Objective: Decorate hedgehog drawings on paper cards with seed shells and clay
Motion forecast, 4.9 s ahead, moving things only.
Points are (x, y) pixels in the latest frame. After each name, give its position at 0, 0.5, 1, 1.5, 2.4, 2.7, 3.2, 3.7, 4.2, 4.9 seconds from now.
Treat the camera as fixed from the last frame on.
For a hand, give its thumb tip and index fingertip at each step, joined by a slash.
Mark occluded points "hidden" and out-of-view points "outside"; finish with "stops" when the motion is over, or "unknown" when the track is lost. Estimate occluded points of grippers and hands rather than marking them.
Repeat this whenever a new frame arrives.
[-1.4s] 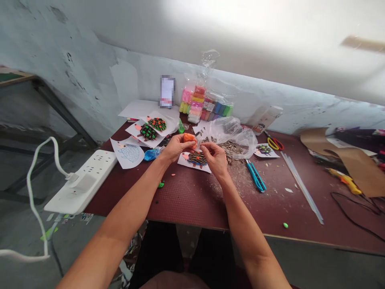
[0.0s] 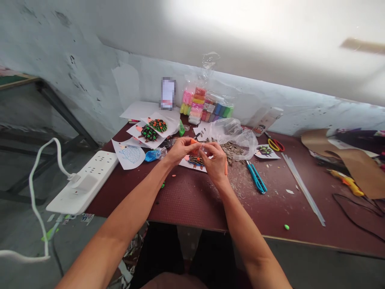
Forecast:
small plastic bag of orange clay: (194, 147) (196, 146) (195, 145) (195, 146) (189, 148) (185, 145) (187, 156) (187, 155) (188, 156) (190, 152)
left hand: (205, 146)/(198, 148) (205, 146)/(201, 147) (204, 147)/(199, 143) (205, 148)/(200, 144) (197, 141)/(194, 145) (190, 142)/(194, 139) (206, 146)/(202, 152) (205, 145)/(200, 150) (206, 143)/(198, 153) (208, 148)/(201, 152)
right hand: (200, 149)/(198, 147) (201, 149)/(199, 147) (201, 149)/(200, 149) (201, 149)/(198, 146) (203, 146)/(202, 151) (212, 142)/(209, 139) (203, 146)/(204, 148) (201, 147)/(198, 147) (200, 149)/(198, 149) (204, 149)/(203, 153)

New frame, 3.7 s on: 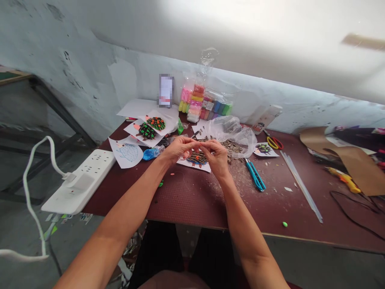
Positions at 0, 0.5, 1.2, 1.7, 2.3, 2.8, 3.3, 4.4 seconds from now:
left hand: (204, 143)/(199, 148) (205, 141)/(197, 151) (207, 146)/(200, 150) (199, 140)/(199, 140) (198, 140)/(197, 139) (198, 135)/(193, 141) (199, 140)/(193, 141) (199, 142)/(194, 142)
right hand: (200, 145)/(197, 145) (198, 147)/(197, 147) (203, 147)/(202, 151) (209, 146)/(207, 146) (210, 149)/(206, 147) (208, 153)/(205, 151) stops

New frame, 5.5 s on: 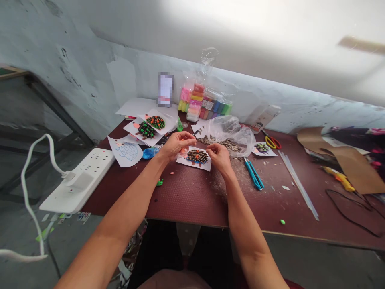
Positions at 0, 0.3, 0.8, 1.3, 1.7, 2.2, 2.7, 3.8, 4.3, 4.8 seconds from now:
left hand: (198, 141)/(193, 141) (198, 141)/(193, 141) (198, 141)/(193, 141) (198, 141)/(193, 141) (199, 141)/(193, 141) (199, 141)/(193, 141) (204, 147)/(196, 144) (200, 144)/(196, 143) stops
right hand: (208, 150)/(205, 150) (207, 148)/(205, 151) (207, 150)/(204, 151) (206, 152)/(203, 151) (205, 153)/(203, 153) (207, 152)/(204, 150) (198, 147)/(196, 146) (206, 159)/(205, 159) stops

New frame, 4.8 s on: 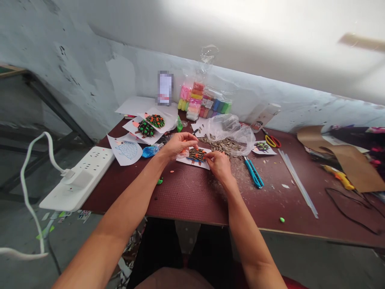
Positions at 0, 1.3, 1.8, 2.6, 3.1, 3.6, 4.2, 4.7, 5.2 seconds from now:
small plastic bag of orange clay: (185, 151) (184, 150) (184, 150) (193, 150) (198, 148) (204, 147) (210, 145) (202, 138) (193, 141)
left hand: (200, 143)/(196, 141) (199, 140)/(195, 141) (199, 140)/(195, 141) (207, 147)/(199, 148) (202, 147)/(200, 144) (186, 137)/(188, 137) (179, 145)/(187, 142) (179, 138)/(187, 137) (191, 139)/(193, 135)
right hand: (208, 158)/(202, 156) (207, 158)/(204, 158) (207, 157)/(202, 156) (200, 150)/(199, 154) (205, 149)/(204, 150) unknown

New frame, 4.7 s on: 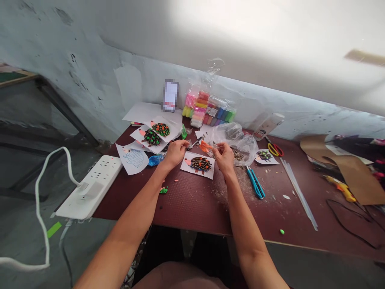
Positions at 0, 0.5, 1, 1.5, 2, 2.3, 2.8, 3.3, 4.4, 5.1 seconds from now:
small plastic bag of orange clay: (206, 147) (197, 151) (186, 145) (180, 143) (181, 146) (181, 146) (181, 146) (182, 148) (183, 164) (183, 164)
left hand: (183, 146)/(190, 145) (194, 149)/(196, 144) (183, 143)/(188, 139) (181, 133)/(182, 139) (186, 132)/(186, 142) (186, 133)/(185, 142) (186, 133)/(185, 142) (187, 135)/(187, 143) (182, 159)/(185, 161) (182, 159)/(184, 161)
right hand: (213, 147)/(214, 147) (205, 147)/(204, 145) (203, 150)/(200, 151) (203, 156)/(197, 156) (196, 159)/(189, 160) stops

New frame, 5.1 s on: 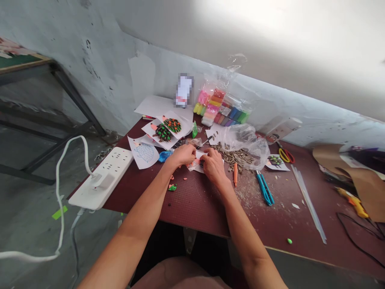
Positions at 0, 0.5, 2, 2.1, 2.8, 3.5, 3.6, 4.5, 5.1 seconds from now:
small plastic bag of orange clay: (192, 163) (192, 163) (191, 164) (192, 164) (194, 160) (213, 142) (213, 141) (210, 145) (210, 145)
small plastic bag of black clay: hidden hidden hidden hidden hidden hidden hidden (183, 147) (193, 142)
left hand: (192, 157)/(194, 160) (192, 158)/(194, 160) (191, 157)/(193, 159) (191, 157)/(193, 159) (194, 147)/(197, 150) (189, 143)/(196, 141) (189, 145)/(197, 143) (181, 136)/(189, 132) (199, 145)/(199, 147)
right hand: (204, 159)/(199, 160) (207, 159)/(199, 158) (204, 160)/(196, 158) (202, 160)/(194, 160) (207, 154)/(204, 156) (216, 143)/(221, 137) (216, 145)/(219, 138) (187, 145)/(184, 147) (203, 142)/(202, 141)

